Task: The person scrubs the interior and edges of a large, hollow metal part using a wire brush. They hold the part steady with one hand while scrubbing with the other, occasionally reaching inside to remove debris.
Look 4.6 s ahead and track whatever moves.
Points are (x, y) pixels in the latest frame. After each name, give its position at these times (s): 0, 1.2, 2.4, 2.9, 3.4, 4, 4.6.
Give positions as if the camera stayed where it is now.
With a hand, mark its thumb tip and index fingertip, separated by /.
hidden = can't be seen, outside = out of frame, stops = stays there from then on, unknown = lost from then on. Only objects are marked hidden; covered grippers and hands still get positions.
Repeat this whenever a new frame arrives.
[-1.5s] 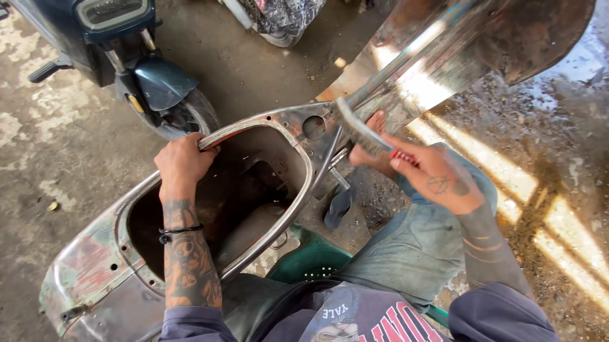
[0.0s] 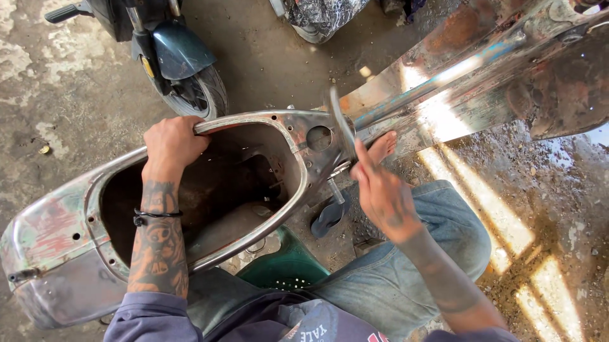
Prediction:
wire brush with red handle: (351, 138) (368, 180) (340, 121) (358, 147) (376, 178) (361, 171) (352, 137)
stripped metal scooter body: (300, 157) (302, 148) (300, 146) (301, 143) (301, 142) stops
left hand: (205, 138)/(204, 124) (213, 130)/(202, 123) (211, 126)/(198, 120) (211, 125)/(199, 117) (211, 124)/(199, 112) (211, 124)/(196, 115) (214, 128)/(198, 120)
right hand: (363, 176)/(362, 141) (375, 215)/(376, 182) (348, 159)/(350, 125) (365, 184)/(368, 151) (380, 217)/(384, 184) (371, 205)/(372, 183) (365, 176)/(365, 140)

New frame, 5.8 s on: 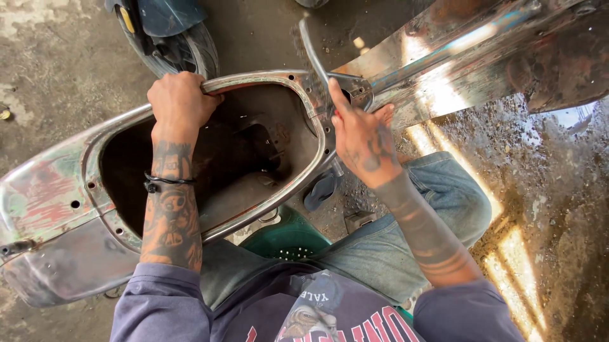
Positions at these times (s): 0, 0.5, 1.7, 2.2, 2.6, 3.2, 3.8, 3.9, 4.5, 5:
wire brush with red handle: (323, 76) (328, 92) (370, 116) (443, 95) (451, 110) (434, 98) (434, 100) (438, 99) (445, 103) (443, 99)
left hand: (222, 96)/(202, 88) (216, 94)/(203, 87) (234, 89)/(219, 61) (265, 154)/(257, 136) (293, 167)/(275, 127) (299, 175)/(283, 132) (281, 173)/(283, 134) (279, 171)/(283, 133) (255, 144)/(281, 129) (255, 147)/(279, 127)
right hand: (337, 120)/(334, 80) (344, 136)/(340, 96) (382, 147)/(386, 112) (431, 130)/(448, 112) (439, 133)/(456, 114) (422, 130)/(438, 113) (421, 131)/(438, 113) (424, 130)/(441, 113) (430, 134)/(450, 114) (428, 133)/(448, 113)

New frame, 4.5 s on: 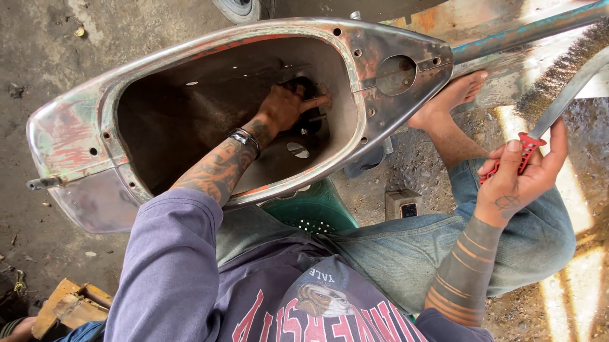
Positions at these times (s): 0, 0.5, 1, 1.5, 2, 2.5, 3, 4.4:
wire brush with red handle: (552, 108) (552, 102) (554, 97) (559, 92) (475, 108) (407, 157) (410, 147) (427, 113)
stripped metal scooter body: (360, 87) (360, 87) (360, 87) (360, 87) (360, 87) (366, 89) (366, 88) (373, 106)
left hand: (297, 107)/(328, 96) (296, 111)/(327, 94) (295, 109)/(325, 96) (280, 107)/(313, 94) (209, 46)/outside (194, 31)/(186, 57) (194, 32)/(186, 51) (268, 169)/(254, 173)
right hand: (513, 146)/(553, 124) (511, 142)/(552, 122) (512, 137)/(553, 119) (514, 138)/(556, 120) (480, 149)/(496, 120) (448, 172)/(450, 139) (434, 178)/(437, 141) (470, 136)/(467, 117)

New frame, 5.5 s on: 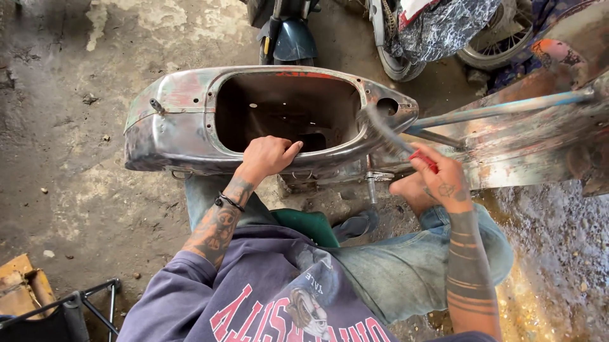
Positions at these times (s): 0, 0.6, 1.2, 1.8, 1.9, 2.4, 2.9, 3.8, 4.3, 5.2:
wire brush with red handle: (400, 142) (396, 144) (416, 131) (432, 129) (416, 141) (418, 137) (430, 128) (423, 131) (424, 128) (420, 132)
stripped metal scooter body: (364, 110) (374, 106) (376, 107) (376, 103) stops
left hand: (300, 143)/(289, 152) (307, 139)/(295, 146) (306, 137)/(293, 145) stops
right hand: (416, 159)/(418, 141) (428, 155)/(427, 140) (430, 157)/(430, 142) (446, 153)/(447, 139) (440, 158)/(439, 142) (436, 158)/(435, 143) (439, 159)/(439, 144) (438, 156)/(441, 139) (439, 151)/(446, 133) (438, 153)/(444, 135)

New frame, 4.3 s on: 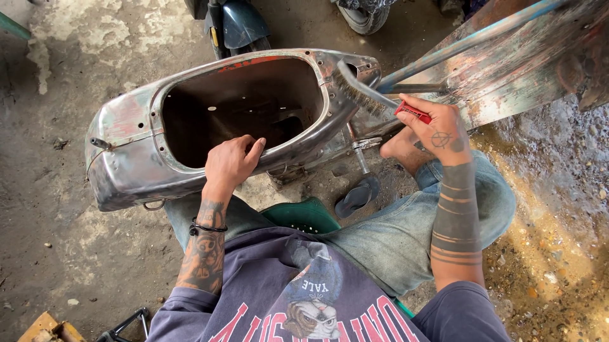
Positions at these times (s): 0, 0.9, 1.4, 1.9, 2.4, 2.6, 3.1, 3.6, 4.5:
wire brush with red handle: (379, 97) (374, 103) (371, 109) (374, 106) stops

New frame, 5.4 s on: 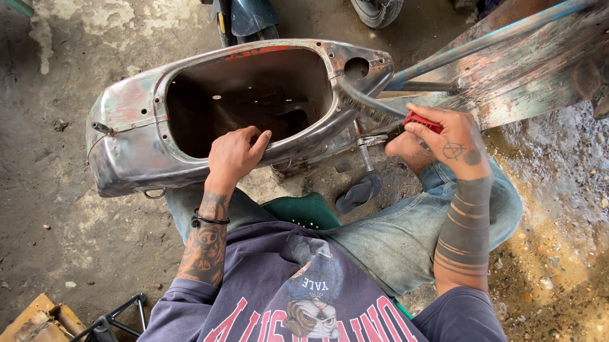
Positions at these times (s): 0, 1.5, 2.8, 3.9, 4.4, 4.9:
right hand: (408, 129)/(409, 107) (400, 130)/(398, 111) (396, 135)/(396, 115) (396, 129)/(395, 104) (402, 134)/(400, 113) (392, 139)/(394, 123)

